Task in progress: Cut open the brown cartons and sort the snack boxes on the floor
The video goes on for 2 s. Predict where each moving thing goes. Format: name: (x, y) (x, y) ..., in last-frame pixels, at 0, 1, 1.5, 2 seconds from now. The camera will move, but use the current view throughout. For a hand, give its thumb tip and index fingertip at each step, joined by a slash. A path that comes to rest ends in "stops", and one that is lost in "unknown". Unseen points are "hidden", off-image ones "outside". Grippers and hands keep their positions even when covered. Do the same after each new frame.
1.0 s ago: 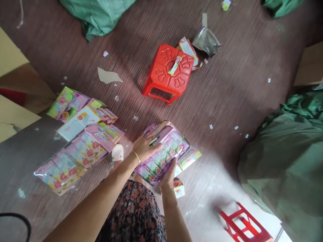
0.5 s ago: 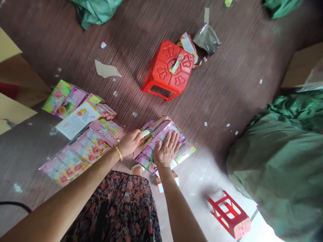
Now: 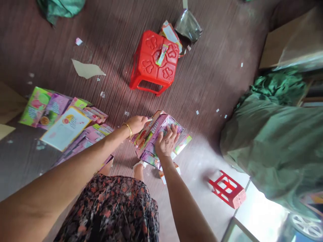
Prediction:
pale green utility knife: (148, 120) (149, 116) (146, 118) (135, 138)
left hand: (147, 120)/(146, 126) (150, 117)/(146, 119) (146, 120)/(142, 122) (136, 137)/(134, 137)
right hand: (162, 132)/(167, 126) (162, 136)/(169, 126) (166, 138)/(173, 127) (165, 138)/(172, 128)

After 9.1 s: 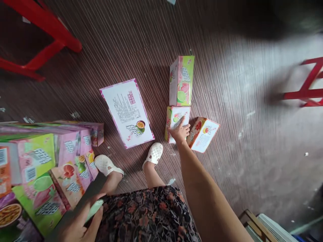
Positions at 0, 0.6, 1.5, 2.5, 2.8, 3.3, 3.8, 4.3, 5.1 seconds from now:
pale green utility knife: hidden (91, 170) (103, 136) (84, 146) (86, 145) (34, 161) (75, 201) (75, 98) (117, 172)
green and pink guava snack box: (178, 123) (127, 114) (124, 120) hidden hidden (99, 123) stops
orange grapefruit snack box: (203, 134) (203, 134) (206, 137) (119, 130) (118, 126) (103, 124) stops
green and pink guava snack box: (182, 81) (182, 81) (182, 81) (179, 84) (181, 93) (100, 169) hidden (73, 169) (67, 165)
right hand: (168, 129)/(185, 119) (115, 138)/(144, 114) (197, 138)/(216, 138) (172, 101)/(193, 89) (182, 105)/(194, 93) (156, 212)/(161, 146) (84, 128)/(133, 67) (94, 143)/(96, 92) (100, 142)/(97, 93)

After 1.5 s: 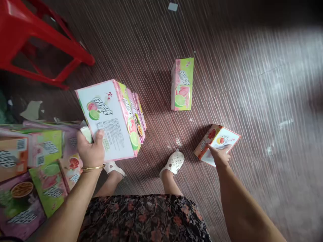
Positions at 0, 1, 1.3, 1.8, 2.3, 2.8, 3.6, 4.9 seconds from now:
pale green utility knife: (86, 134) (52, 142) (56, 141) (13, 150) (26, 191) (42, 98) (97, 170) (115, 120)
green and pink guava snack box: (108, 120) hidden hidden (81, 121) stops
orange grapefruit snack box: (217, 145) (85, 129) (88, 125) (78, 122) stops
green and pink guava snack box: (182, 84) (174, 81) (174, 91) outside outside (1, 160) (8, 155) (14, 151)
left hand: (101, 131)/(92, 131) (74, 137)/(57, 127) (76, 136)/(60, 127) (17, 153)/(38, 146) (5, 203)/(48, 177) (22, 99)/(60, 108) (89, 163)/(103, 161) (113, 123)/(120, 126)
right hand: (204, 144)/(231, 147) (169, 101)/(194, 86) (177, 105)/(194, 91) (49, 228)/(111, 150) outside/(41, 63) (32, 141)/(38, 92) (43, 140)/(39, 92) (27, 149)/outside

